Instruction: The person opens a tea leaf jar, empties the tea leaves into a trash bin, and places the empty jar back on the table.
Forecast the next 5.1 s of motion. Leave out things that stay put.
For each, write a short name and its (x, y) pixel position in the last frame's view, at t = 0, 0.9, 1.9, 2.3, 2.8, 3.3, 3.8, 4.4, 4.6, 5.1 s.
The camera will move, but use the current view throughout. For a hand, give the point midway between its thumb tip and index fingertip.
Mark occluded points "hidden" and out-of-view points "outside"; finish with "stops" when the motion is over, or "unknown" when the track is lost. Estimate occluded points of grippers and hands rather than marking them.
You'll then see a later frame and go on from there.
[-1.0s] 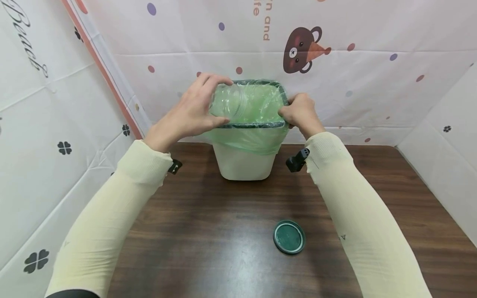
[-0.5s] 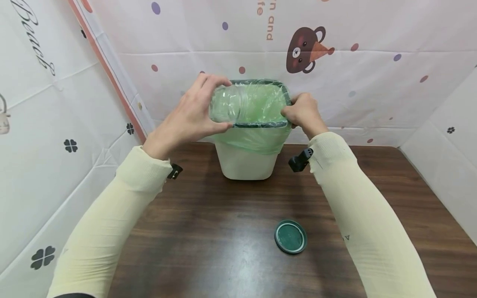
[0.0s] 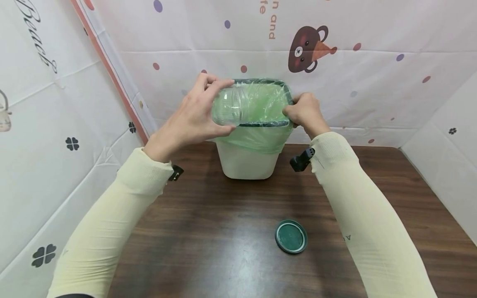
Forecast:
clear glass jar: (228, 105) (228, 117) (221, 126) (224, 135) (225, 146) (225, 151) (227, 155) (229, 161) (230, 164) (229, 170)
left hand: (235, 104) (233, 118) (228, 126) (229, 136) (229, 146) (229, 152) (230, 155) (232, 161) (233, 164) (234, 171)
right hand: (291, 110) (290, 109) (286, 102) (285, 102) (287, 100) (288, 100) (290, 100) (291, 102) stops

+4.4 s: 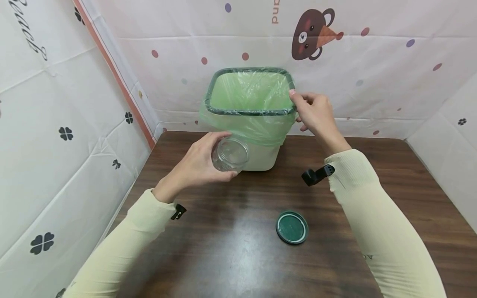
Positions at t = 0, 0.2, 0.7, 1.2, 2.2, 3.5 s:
clear glass jar: (230, 154) (231, 157) (231, 163) (233, 172) (236, 186) hidden
left hand: (234, 154) (235, 157) (235, 164) (237, 172) (238, 188) unknown

